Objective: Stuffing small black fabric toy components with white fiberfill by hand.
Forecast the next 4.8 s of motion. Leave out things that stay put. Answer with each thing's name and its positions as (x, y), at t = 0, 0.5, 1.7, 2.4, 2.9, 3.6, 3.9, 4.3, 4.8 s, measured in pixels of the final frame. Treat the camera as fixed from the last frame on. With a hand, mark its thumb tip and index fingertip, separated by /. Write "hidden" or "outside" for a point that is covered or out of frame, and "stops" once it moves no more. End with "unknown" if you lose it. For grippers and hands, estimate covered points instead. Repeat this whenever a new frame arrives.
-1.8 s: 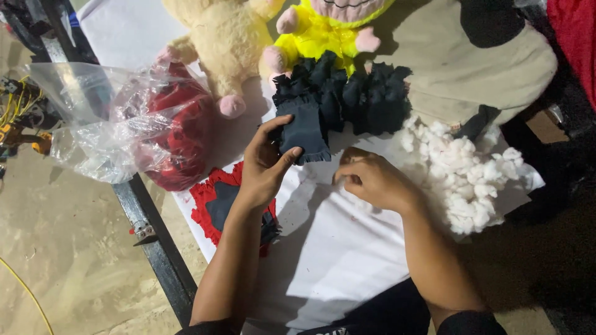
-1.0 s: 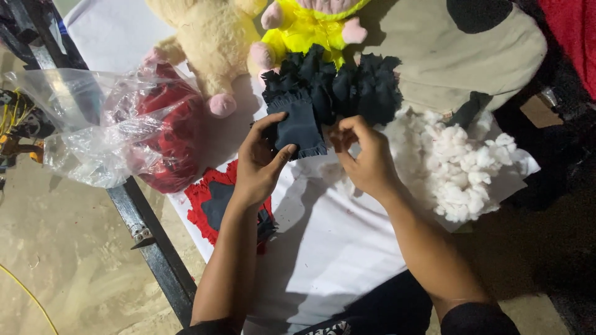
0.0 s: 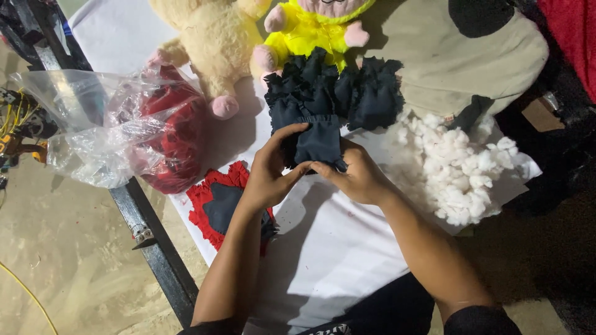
small black fabric pouch: (318, 142) (318, 141) (321, 148) (322, 155) (321, 168) (320, 162) (320, 163) (314, 148) (317, 155)
left hand: (314, 166)/(306, 126) (311, 158)/(299, 124) (311, 159)/(307, 129) (315, 165)/(311, 135) (308, 156)/(308, 149) (301, 149)/(308, 142) (302, 151)/(309, 144) (285, 139)/(292, 124) (292, 144)/(297, 133)
right hand: (317, 164)/(320, 168) (312, 155)/(319, 162) (313, 165)/(320, 181) (324, 168)/(335, 189) (331, 176)/(347, 190) (316, 170)/(317, 174) (321, 169)/(337, 186) (318, 163)/(325, 171) (316, 167)/(320, 171)

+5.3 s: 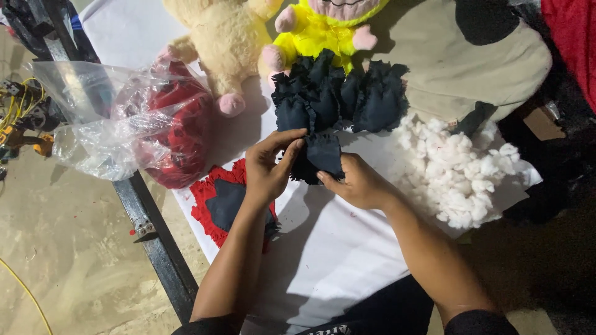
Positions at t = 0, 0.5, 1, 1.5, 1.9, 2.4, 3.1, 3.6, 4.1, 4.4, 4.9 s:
small black fabric pouch: (319, 157) (318, 156) (323, 147) (326, 143) (329, 141) (324, 143) (295, 129) (300, 135) (301, 135) (306, 132) (313, 141)
white fiberfill tuft: hidden hidden hidden hidden hidden hidden hidden (340, 149) (347, 138) (347, 135) (333, 138)
left hand: (302, 141)/(304, 130) (299, 138)/(300, 125) (298, 138)/(303, 115) (309, 152)/(311, 128) (312, 151)/(310, 123) (313, 153)/(309, 129) (283, 133)/(272, 109) (284, 136)/(287, 115) (286, 137)/(287, 115) (297, 143)/(292, 115) (303, 147)/(300, 115)
right hand: (319, 171)/(321, 178) (321, 169)/(323, 175) (326, 163)/(335, 180) (329, 156)/(338, 175) (331, 159)/(338, 174) (322, 161)/(326, 177) (333, 163)/(323, 160) (329, 158)/(337, 150) (339, 139)/(344, 123) (338, 138)/(357, 132) (342, 137)/(330, 131)

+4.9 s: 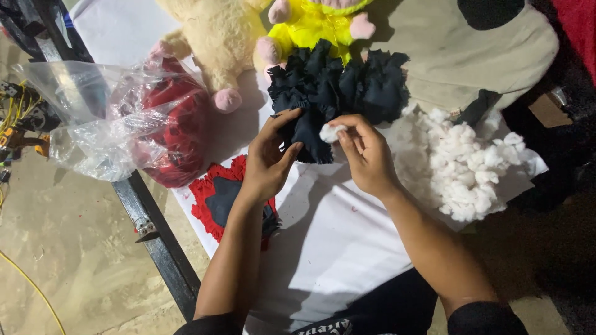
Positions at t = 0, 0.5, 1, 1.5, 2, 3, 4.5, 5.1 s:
small black fabric pouch: (310, 137) (309, 140) (308, 145) (318, 137) (311, 144) (306, 143) (320, 135) (321, 132)
white fiberfill tuft: (331, 133) (329, 135) (336, 144) (348, 142) (339, 148) (338, 143) hidden hidden
left hand: (300, 143)/(297, 110) (294, 144)/(297, 118) (292, 149)/(300, 135) (318, 144)/(302, 129) (315, 154)/(307, 149) (305, 145)/(303, 137) (320, 153)/(323, 136) (329, 163)/(335, 146)
right hand: (340, 132)/(328, 126) (340, 134)/(340, 127) (344, 135)/(334, 134) (328, 143)/(337, 148) (319, 153)/(322, 149) (333, 146)/(342, 140) (325, 143)/(327, 137) (341, 144)/(353, 143)

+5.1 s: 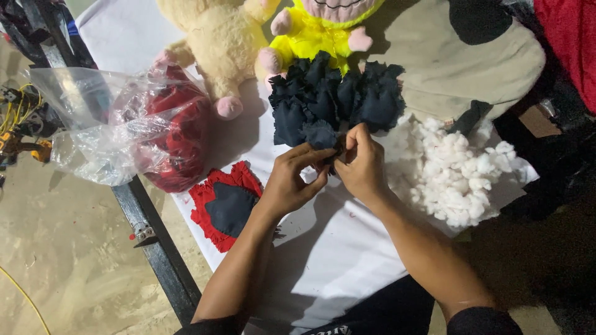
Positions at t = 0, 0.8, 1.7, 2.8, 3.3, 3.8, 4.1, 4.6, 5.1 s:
small black fabric pouch: (321, 139) (318, 152) (315, 155) (323, 146) stops
left hand: (329, 168)/(335, 151) (314, 151)/(316, 148) (286, 140)/(293, 115) (303, 151)/(308, 126) (305, 156)/(302, 122) (310, 158)/(310, 125) (309, 155)/(309, 123) stops
right hand: (341, 150)/(352, 149) (331, 154)/(324, 142) (310, 171)/(335, 181) (320, 162)/(331, 174) (319, 162)/(325, 168) (317, 166)/(328, 180) (325, 165)/(334, 179) (324, 159)/(326, 167) (322, 158)/(326, 167)

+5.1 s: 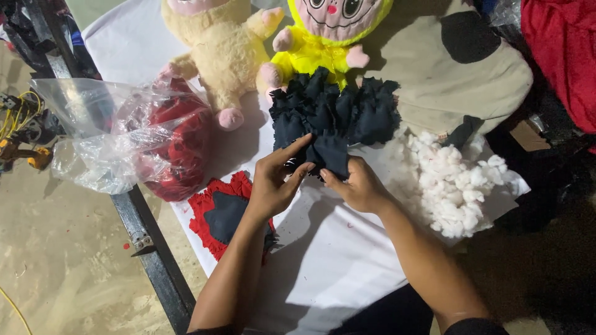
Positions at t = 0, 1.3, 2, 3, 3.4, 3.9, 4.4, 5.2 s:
small black fabric pouch: (327, 156) (319, 176) (321, 181) (317, 176) (321, 177) (318, 175) (319, 163) (320, 162)
left hand: (312, 165)/(309, 134) (313, 161)/(314, 161) (318, 167)/(322, 169) (305, 160)/(308, 164) (307, 166)/(312, 168) (309, 164)/(309, 163) (307, 162)/(300, 156) (303, 161)/(310, 143)
right hand: (321, 170)/(325, 178) (308, 186)/(329, 194) (312, 193)/(336, 199) (305, 190)/(332, 196) (306, 190)/(336, 200) (312, 191)/(332, 199) (309, 181)/(333, 185) (319, 169)/(331, 187)

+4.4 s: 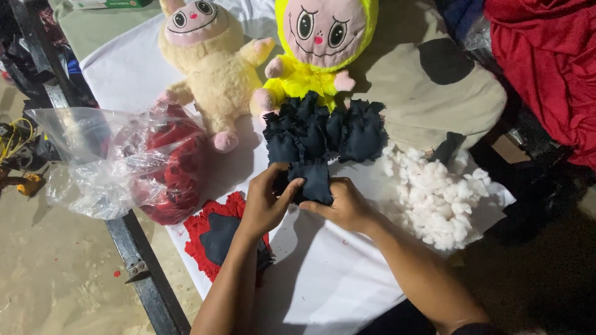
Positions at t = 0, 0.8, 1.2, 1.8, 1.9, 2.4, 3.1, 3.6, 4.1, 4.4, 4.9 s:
small black fabric pouch: (310, 182) (311, 181) (306, 192) (307, 195) (307, 192) (308, 196) (271, 163) (280, 173) (285, 172) (296, 174) (303, 181)
white fiberfill tuft: hidden hidden hidden hidden hidden hidden (292, 202) (289, 207) (330, 172) (325, 177) hidden
left hand: (299, 181)/(292, 176) (295, 181)/(302, 163) (291, 174)/(298, 183) (294, 176)/(301, 182) (290, 174)/(295, 185) (296, 180)/(296, 191) (279, 168)/(250, 143) (284, 172)/(277, 163) (290, 178)/(282, 157) (292, 183)/(291, 159) (301, 189)/(302, 165)
right hand: (301, 200)/(325, 203) (311, 187)/(323, 205) (299, 203)/(317, 211) (297, 203)/(320, 217) (298, 204)/(315, 215) (304, 205)/(315, 216) (296, 211)/(303, 204) (299, 201)/(301, 201) (338, 169)/(341, 161) (327, 178)/(339, 173) (319, 190)/(313, 183)

